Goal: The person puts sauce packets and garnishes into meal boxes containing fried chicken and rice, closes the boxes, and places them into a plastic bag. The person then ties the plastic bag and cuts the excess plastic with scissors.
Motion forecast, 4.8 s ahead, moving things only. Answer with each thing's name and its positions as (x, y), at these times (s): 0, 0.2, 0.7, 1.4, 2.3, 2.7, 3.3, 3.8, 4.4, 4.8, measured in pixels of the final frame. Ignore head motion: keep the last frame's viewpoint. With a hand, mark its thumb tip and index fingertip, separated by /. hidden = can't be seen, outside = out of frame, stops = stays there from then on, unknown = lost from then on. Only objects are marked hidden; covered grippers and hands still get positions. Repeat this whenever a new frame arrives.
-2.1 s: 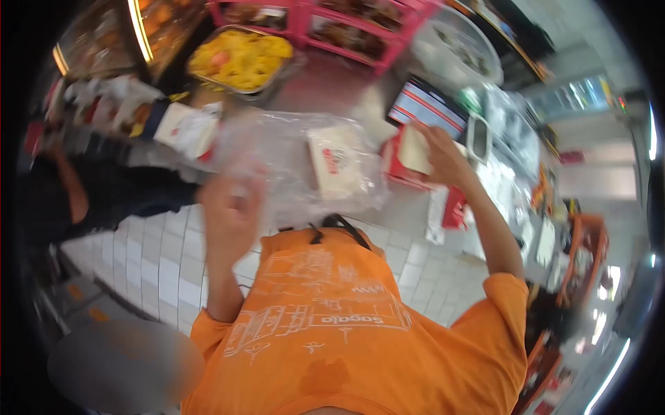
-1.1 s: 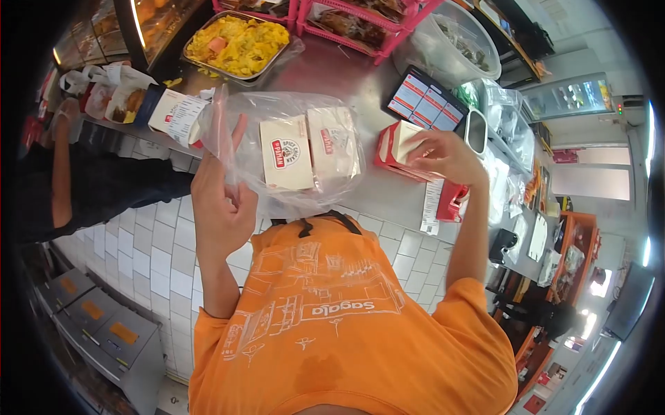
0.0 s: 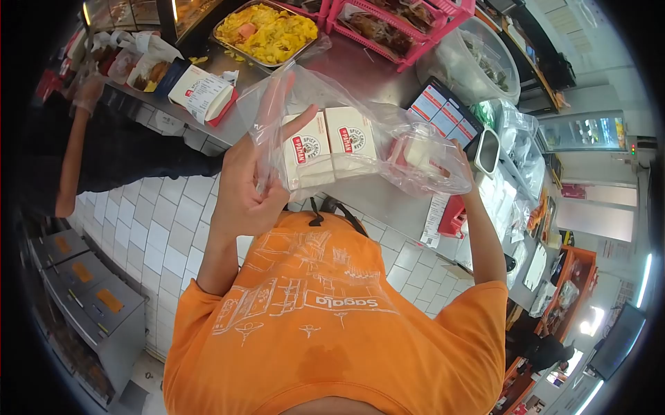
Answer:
clear plastic bag: (332, 140) (326, 131) (332, 124) (336, 124) (353, 135) (403, 163) (392, 179) (386, 187) (389, 182) (402, 183)
cream and red meal box: (426, 154) (486, 142) (331, 128) (368, 143) (368, 143) (402, 174) (423, 182) stops
cream and red meal box: hidden (417, 158) (417, 158) (411, 154) (296, 138) (344, 159) (384, 161) stops
left hand: (270, 177)/(283, 84) (269, 172)/(276, 80) (284, 182)/(286, 100) (297, 166)/(267, 73) (311, 181)/(279, 84) (309, 97)/(350, 28) (365, 171)/(317, 99) (380, 181)/(351, 114) (374, 173)/(333, 105) (388, 175)/(346, 113)
right hand: (438, 166)/(441, 135) (479, 151)/(503, 121) (316, 155)/(345, 130) (416, 172)/(423, 143) (293, 158)/(331, 135) (487, 150)/(504, 161) (543, 152)/(538, 155) (517, 138)/(517, 140) (536, 152)/(531, 151) (516, 138)/(518, 146)

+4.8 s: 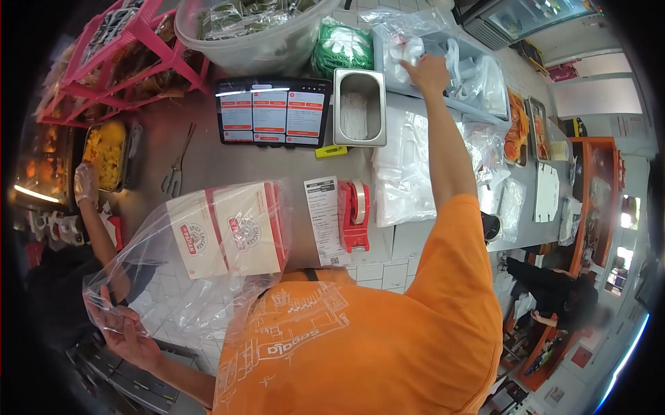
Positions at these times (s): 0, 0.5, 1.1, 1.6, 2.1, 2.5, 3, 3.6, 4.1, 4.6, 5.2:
clear plastic bag: (197, 265) (199, 262) (194, 264) (179, 278) (144, 293) (143, 281) (165, 250) (154, 246) (189, 245) (206, 254) (193, 257)
small clear sauce packets: hidden hidden (459, 67) (412, 78) hidden hidden hidden hidden hidden hidden hidden
bunch of white plastic-wrapped packets: hidden hidden hidden hidden hidden hidden (411, 52) (384, 42) (409, 37) (418, 42) outside
left hand: (124, 318)/(90, 295) (124, 318)/(92, 300) (124, 322)/(94, 302) (125, 314)/(87, 292) (118, 313)/(91, 284) (114, 305)/(94, 281) (121, 298)/(87, 275) (110, 286)/(80, 261) (101, 278)/(78, 251) (113, 260)/(87, 224) (112, 270)/(82, 228)
right hand: (413, 53)/(428, 62) (434, 54)/(441, 58) (458, 58)/(457, 62) (412, 77)/(405, 57) (178, 238)/(176, 236) (211, 112)/(206, 108) (392, 74)/(395, 72) (313, 88)/(316, 86) (383, 42)/(383, 45) (409, 50)/(411, 49) outside

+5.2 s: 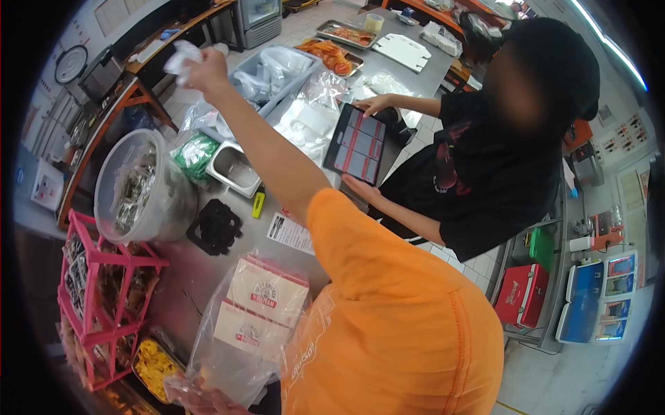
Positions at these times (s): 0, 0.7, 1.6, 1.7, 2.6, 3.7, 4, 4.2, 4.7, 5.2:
clear plastic bag: (244, 332) (249, 336) (240, 320) (238, 318) (239, 338) (253, 325) (255, 311) (254, 321) (257, 325) (228, 329)
cream and red meal box: (267, 292) (267, 292) (267, 292) (267, 292) (267, 292) (267, 292) (267, 292) (267, 292) (267, 292) (233, 289)
cream and red meal box: (250, 331) (250, 331) (250, 331) (250, 331) (250, 331) (250, 331) (250, 331) (250, 331) (250, 331) (253, 345)
bunch of white plastic-wrapped packets: (189, 60) (216, 370) hidden hidden hidden hidden hidden hidden hidden hidden
left hand: (206, 390)/(167, 383) (241, 379)/(205, 373) (219, 377)/(208, 370) (215, 382)/(204, 377) (239, 392)/(211, 390) (258, 386)/(226, 380) (248, 315)/(241, 309) (263, 331)/(251, 321) (258, 328)/(243, 318) (202, 330)/(194, 337)
right hand: (179, 63)/(191, 59) (231, 369)/(229, 363) (227, 254)/(224, 253) (229, 238)/(225, 238) (228, 357)/(215, 354) (284, 278)/(261, 259) (257, 336)/(234, 332) (244, 324)/(231, 314) (256, 352)/(237, 345) (297, 322)/(274, 314)

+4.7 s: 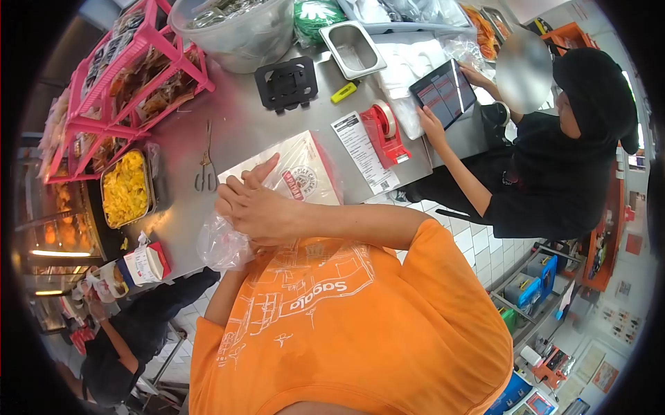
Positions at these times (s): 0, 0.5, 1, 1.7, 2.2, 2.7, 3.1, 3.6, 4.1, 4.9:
clear plastic bag: (272, 197) (236, 182) (244, 166) (222, 160) (208, 203) (257, 208) (265, 191) (276, 192) (279, 187) (274, 195)
cream and red meal box: (303, 176) (266, 148) (264, 137) (243, 148) (229, 156) (296, 179) stops
cream and red meal box: (241, 178) (239, 219) (205, 176) (207, 211) (210, 233) (252, 214) stops
left hand: (275, 200)/(266, 180) (207, 165)/(191, 170) (180, 98)/(190, 89) (171, 170)/(171, 143) (197, 209)/(195, 194) (255, 220)/(246, 220) (254, 202)/(249, 211) (266, 196)/(263, 197) (278, 195)/(274, 191) (263, 203)/(255, 203)
right hand: (245, 226)/(232, 206) (322, 222)/(313, 197) (252, 175)/(270, 118) (245, 197)/(242, 150) (347, 56)/(347, 58) (443, 77)/(443, 65) (441, 91)/(445, 75) (342, 69)/(337, 68) (447, 83)/(450, 75) (449, 51)/(445, 47)

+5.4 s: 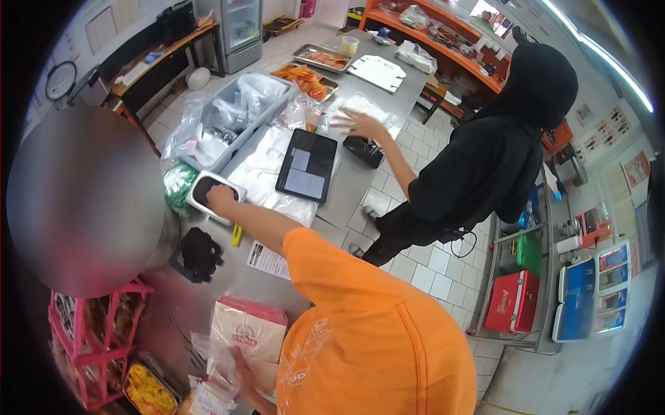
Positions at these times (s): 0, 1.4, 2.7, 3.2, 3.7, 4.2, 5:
left hand: (231, 347)/(217, 341) (240, 334)/(237, 327) (242, 356)/(244, 350) (237, 351)/(234, 350) (239, 348)/(235, 349) (237, 350)/(232, 348) (241, 348)/(235, 344)
right hand: (211, 201)/(214, 201) (247, 321)/(246, 317) (241, 348)/(237, 342) (241, 342)/(240, 338) (244, 340)/(240, 336) (240, 340)/(236, 335) (259, 267)/(260, 269)

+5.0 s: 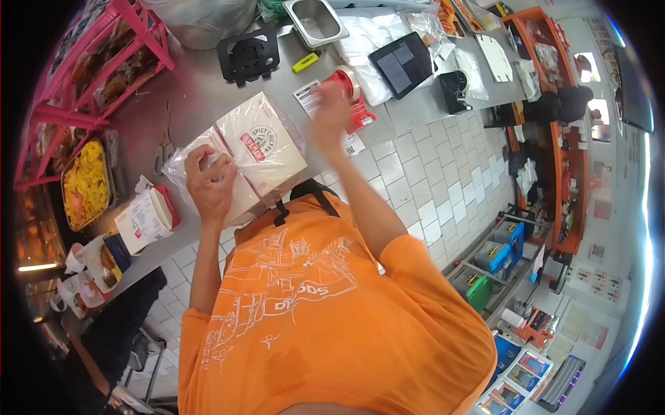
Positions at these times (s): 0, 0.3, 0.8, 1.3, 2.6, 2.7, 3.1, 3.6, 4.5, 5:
clear plastic bag: (239, 161) (232, 162) (232, 162) (232, 162) (232, 162) (232, 162) (232, 162) (232, 162) (225, 159) (231, 166)
cream and red meal box: (213, 178) (213, 178) (213, 178) (213, 178) (213, 178) (213, 178) (213, 178) (213, 178) (199, 158) (206, 178)
metal scissors: (166, 143) (166, 143) (166, 143) (166, 143) (166, 143) (166, 143) (166, 143) (166, 143) (172, 129) (254, 189)
left hand: (230, 164)/(228, 155) (330, 183)/(337, 170) (346, 144)/(323, 112) (379, 142)/(377, 131) (382, 138)/(378, 135) (383, 140)/(378, 137) (388, 162)/(378, 160) (320, 167)/(310, 153) (222, 193)/(218, 182) (226, 177)/(228, 171)
right hand: (320, 94)/(318, 97) (350, 119)/(374, 100) (363, 123)/(377, 110) (377, 110)/(372, 122) (397, 166)/(390, 165) (397, 165)/(389, 161) (388, 164)/(384, 167) (406, 161)/(403, 156) (162, 144)/(167, 133) (248, 226)/(241, 194)

